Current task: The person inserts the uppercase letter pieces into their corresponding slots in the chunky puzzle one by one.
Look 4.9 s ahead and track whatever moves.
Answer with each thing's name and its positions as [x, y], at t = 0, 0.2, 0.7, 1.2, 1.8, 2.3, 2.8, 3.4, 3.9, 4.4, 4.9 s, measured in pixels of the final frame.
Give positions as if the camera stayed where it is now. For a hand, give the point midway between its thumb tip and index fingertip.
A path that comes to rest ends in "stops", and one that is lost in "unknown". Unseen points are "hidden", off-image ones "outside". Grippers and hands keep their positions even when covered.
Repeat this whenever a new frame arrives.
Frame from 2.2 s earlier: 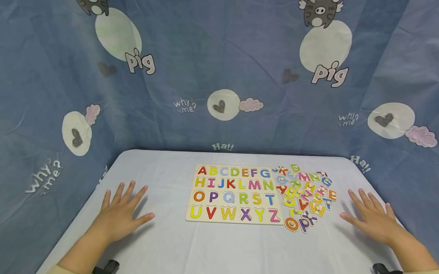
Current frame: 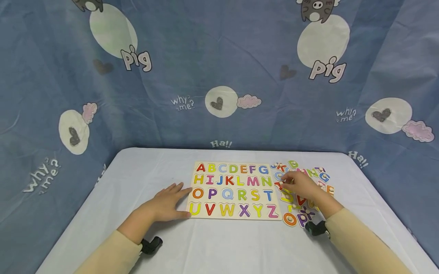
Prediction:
red letter A piece: [279, 185] [279, 185] [279, 184] [280, 180] [256, 172] [230, 167] [210, 167] [202, 168] stops
right hand: [273, 183] [272, 184] [273, 184] [274, 180] [248, 173] [222, 166] [203, 166] [196, 167] [194, 167] [195, 166] [205, 167]

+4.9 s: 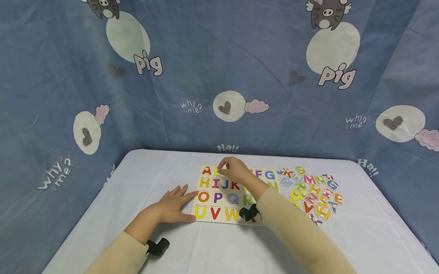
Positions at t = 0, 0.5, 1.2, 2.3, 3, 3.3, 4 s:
yellow letter B piece: [295, 195] hidden hidden [296, 195] [293, 191] [286, 187] [259, 177]
right hand: [212, 170] [236, 179] [274, 187] [287, 194] [286, 190] [278, 187] [250, 176]

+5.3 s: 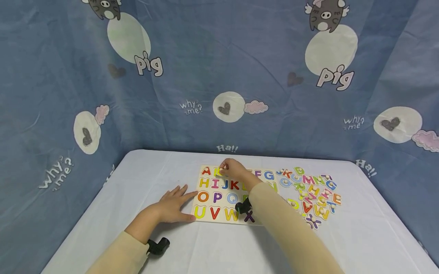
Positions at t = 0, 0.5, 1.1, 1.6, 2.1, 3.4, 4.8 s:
right hand: [214, 170] [210, 170] [212, 169] [220, 171] [243, 172] [288, 174] [288, 176]

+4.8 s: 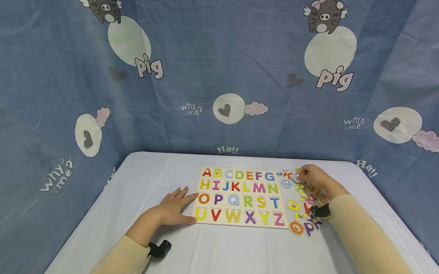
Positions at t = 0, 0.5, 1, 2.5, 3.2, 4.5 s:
light blue letter C piece: [297, 178] [290, 173] [267, 169] [229, 174] stops
right hand: [289, 177] [282, 171] [259, 170] [222, 173] [222, 173] [264, 165]

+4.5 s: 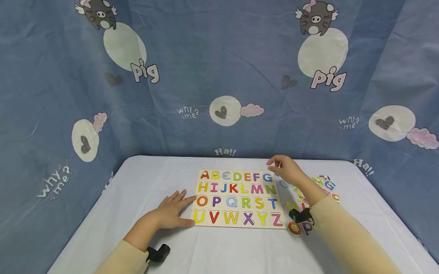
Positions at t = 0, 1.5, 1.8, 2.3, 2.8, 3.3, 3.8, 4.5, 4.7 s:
green letter D piece: hidden [297, 172] [297, 172] [298, 171] [294, 167] [271, 170] [247, 172] [237, 176] [237, 176]
right hand: [261, 166] [289, 172] [290, 173] [291, 170] [285, 167] [264, 169] [239, 172] [230, 176] [230, 176]

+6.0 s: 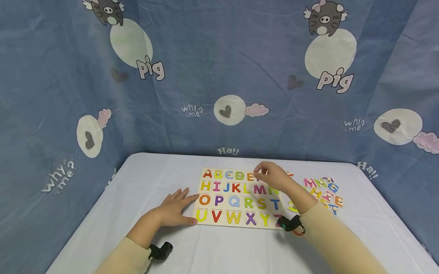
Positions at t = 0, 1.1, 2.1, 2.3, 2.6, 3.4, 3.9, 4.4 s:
orange letter E piece: [338, 201] hidden [339, 200] [339, 200] [339, 200] [334, 190] [303, 178] [272, 174]
right hand: [247, 174] [309, 192] [330, 199] [331, 199] [330, 200] [324, 190] [293, 178] [263, 173]

